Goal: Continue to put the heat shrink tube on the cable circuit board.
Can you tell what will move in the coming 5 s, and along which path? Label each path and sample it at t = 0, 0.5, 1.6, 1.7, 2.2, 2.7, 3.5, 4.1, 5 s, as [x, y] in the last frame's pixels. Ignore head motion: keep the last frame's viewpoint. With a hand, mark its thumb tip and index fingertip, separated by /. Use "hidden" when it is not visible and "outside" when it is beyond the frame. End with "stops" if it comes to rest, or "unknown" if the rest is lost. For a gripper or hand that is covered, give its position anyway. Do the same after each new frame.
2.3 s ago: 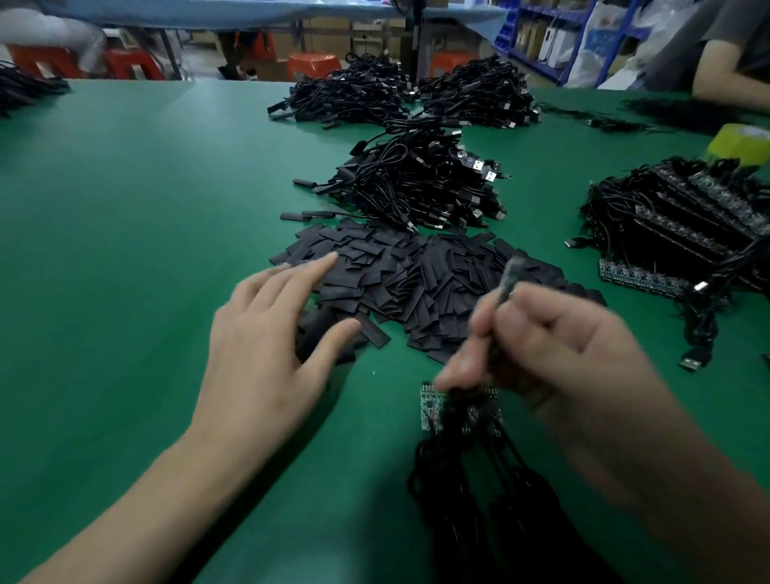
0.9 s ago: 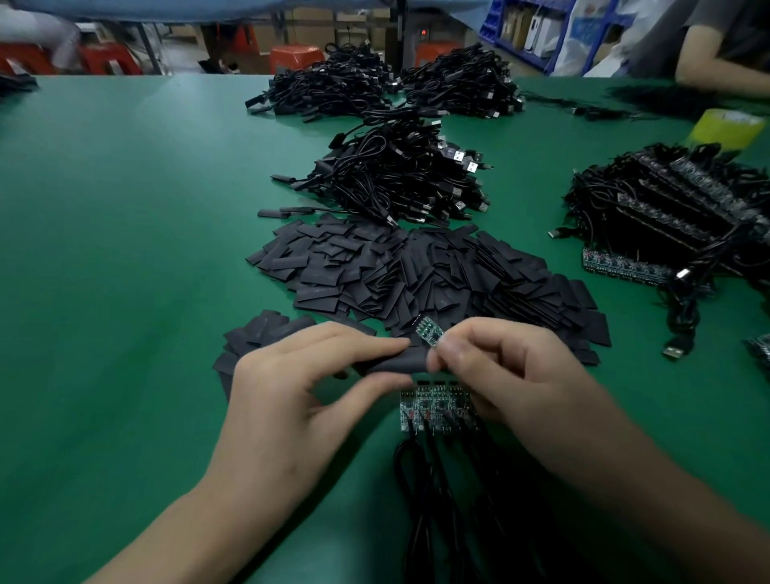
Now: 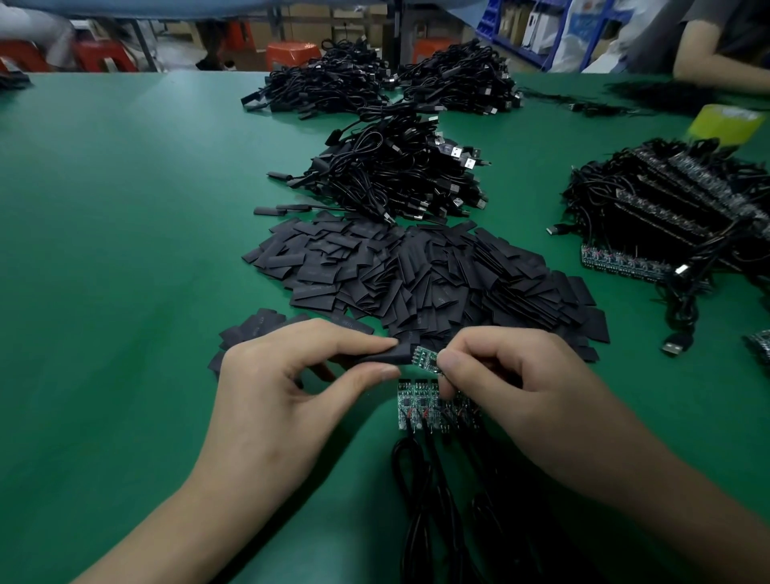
black USB cable with small circuit board: [427, 359] [430, 384] [425, 379] [426, 378] [430, 393] [419, 356] [405, 363] [433, 340] [376, 125]
black heat shrink tube: [383, 355] [392, 385] [392, 379] [393, 380] [399, 393] [396, 336] [392, 336] [409, 319] hidden
circuit board strip with black cables: [443, 452] [443, 452] [443, 452] [443, 452] [443, 452] [443, 452] [443, 452] [443, 452] [426, 414]
black USB cable with small circuit board: [410, 482] [410, 482] [410, 482] [410, 482] [410, 482] [410, 482] [410, 482] [410, 482] [391, 458]
left hand: [395, 371]/[393, 345] [399, 395]/[403, 365] [410, 388]/[409, 363] [408, 388]/[411, 362] [419, 399]/[422, 376] [404, 361]/[392, 291] [410, 369]/[373, 287] [383, 344]/[340, 258] [408, 400]/[389, 382]
right hand: [439, 353]/[447, 406] [439, 369]/[451, 418] [431, 383]/[438, 380] [432, 386]/[442, 377] [431, 399]/[441, 383] [422, 366]/[427, 374] [417, 383]/[414, 373] [440, 356]/[432, 347] [347, 91]/[353, 84]

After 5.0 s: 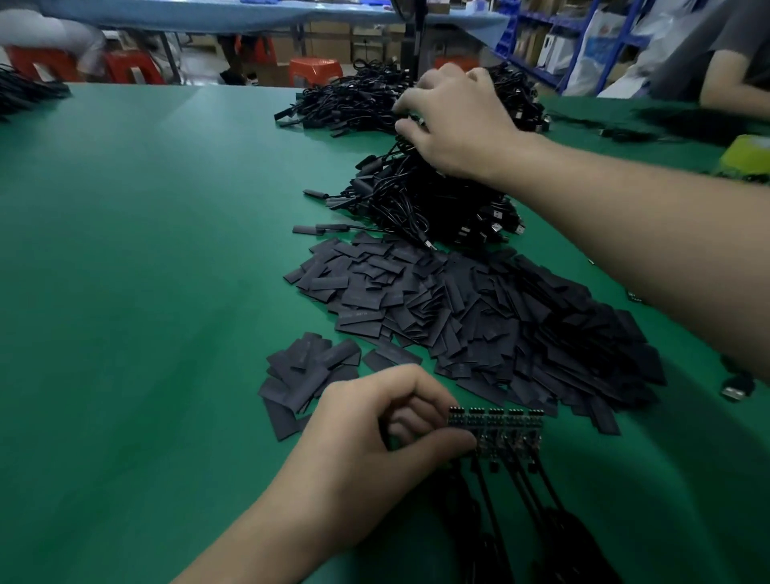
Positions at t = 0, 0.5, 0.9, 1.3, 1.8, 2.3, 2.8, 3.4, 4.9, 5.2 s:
circuit board strip with black cables: [503, 464] [504, 461] [509, 467] [506, 466] [503, 466] [537, 507] stops
black USB cable with small circuit board: [457, 506] [458, 498] [454, 502] [454, 501] [454, 488] [693, 408] [489, 397] [537, 394] [506, 438] [545, 412]
black heat shrink tube: hidden hidden hidden hidden hidden hidden [404, 373] [473, 404] [468, 432] [460, 404]
left hand: [476, 444]/[457, 424] [474, 423]/[465, 398] [468, 418]/[462, 397] [468, 420]/[466, 406] [455, 398]/[446, 378] [392, 375]/[385, 337] [411, 385]/[412, 354] [471, 415]/[470, 400] [489, 443]/[482, 416] [476, 423]/[471, 392]
right hand: [399, 118]/[403, 110] [472, 420]/[475, 422] [470, 409]/[473, 417] [475, 421]/[473, 424] [466, 419]/[460, 370] [622, 309]/[595, 346] [487, 401]/[497, 433] [481, 409]/[491, 435] [499, 430]/[525, 473] [511, 416]/[517, 404]

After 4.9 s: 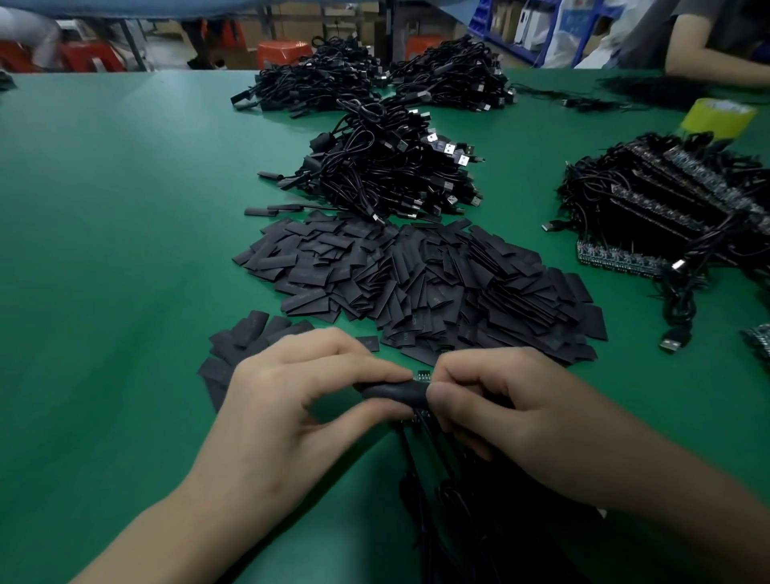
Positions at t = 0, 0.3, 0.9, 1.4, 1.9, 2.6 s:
black USB cable with small circuit board: [426, 395] [456, 364] [456, 381] [431, 392] [430, 396] [425, 394]
black heat shrink tube: [392, 393] [383, 365] [390, 382] [386, 393] [389, 396] [381, 379]
left hand: [411, 401]/[408, 377] [396, 382]/[395, 354] [405, 392]/[409, 360] [415, 401]/[417, 373] [418, 404]/[427, 373] [410, 394]/[413, 357]
right hand: [423, 388]/[449, 428] [432, 373]/[436, 361] [435, 393]/[448, 382] [427, 403]/[441, 390] [424, 409]/[440, 397] [428, 396]/[431, 400]

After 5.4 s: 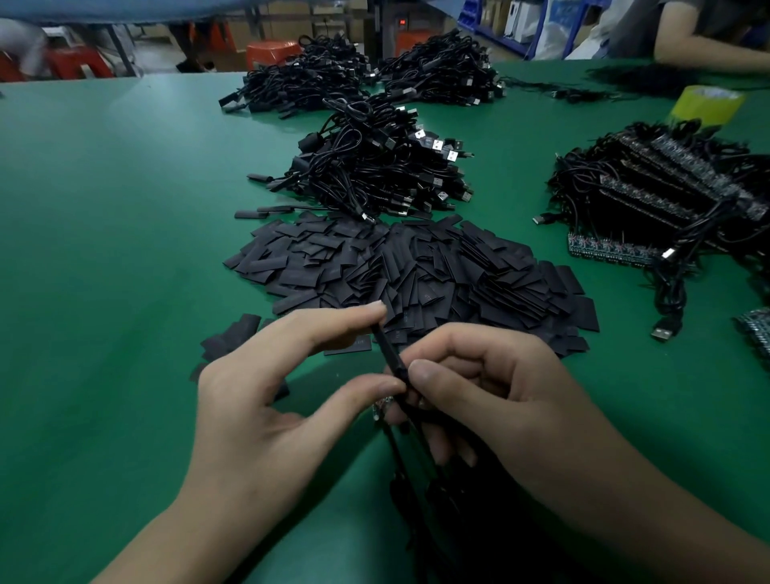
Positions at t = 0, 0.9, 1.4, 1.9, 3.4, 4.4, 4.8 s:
circuit board strip with black cables: [419, 452] [419, 452] [419, 452] [419, 452] [397, 407] [389, 380] [414, 436]
black USB cable with small circuit board: [411, 403] [402, 411] [411, 397] [457, 327] hidden hidden hidden
black heat shrink tube: [389, 350] [380, 362] [384, 345] [435, 290] hidden hidden hidden
black USB cable with small circuit board: [402, 488] [402, 488] [402, 488] [402, 488] [371, 476] [350, 454] [515, 376]
left hand: [395, 379]/[375, 314] [356, 361]/[370, 329] [405, 388]/[372, 310] [386, 365]/[352, 276] [369, 372]/[369, 318] [354, 350]/[336, 315] [335, 356]/[332, 319]
right hand: [413, 365]/[401, 383] [397, 382]/[394, 399] [415, 367]/[397, 370] [434, 312]/[433, 293] [378, 350]/[376, 362] [353, 380]/[349, 361] [482, 264]/[467, 300]

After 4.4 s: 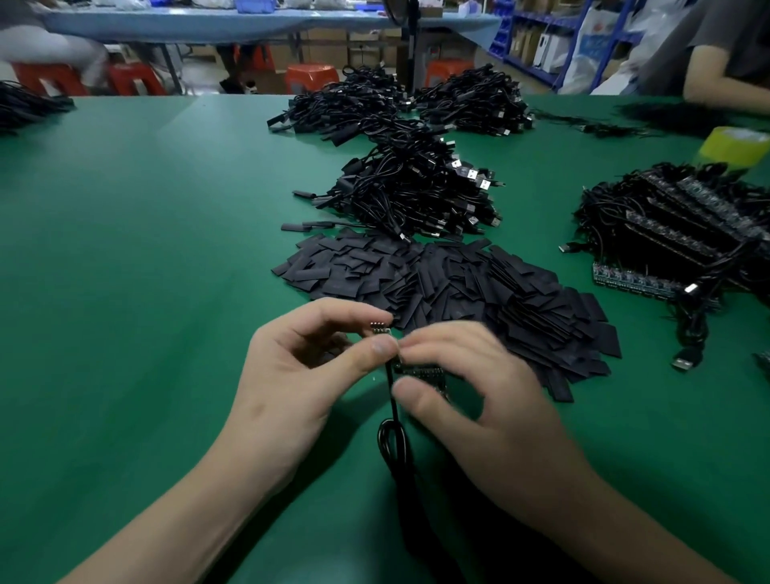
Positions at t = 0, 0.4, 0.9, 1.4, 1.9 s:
circuit board strip with black cables: [427, 385] [448, 437] stops
black USB cable with small circuit board: [396, 446] [546, 387] [468, 351] [450, 342] [438, 363]
black heat shrink tube: [382, 351] [382, 351] [399, 358] [407, 367] [390, 363]
left hand: [406, 354]/[391, 323] [375, 361]/[374, 327] [380, 355]/[395, 342] [427, 383]/[423, 337] [409, 375]/[404, 324]
right hand: [400, 381]/[393, 365] [522, 288]/[508, 318] [433, 362]/[438, 374] [441, 357]/[435, 391] [449, 363]/[463, 413]

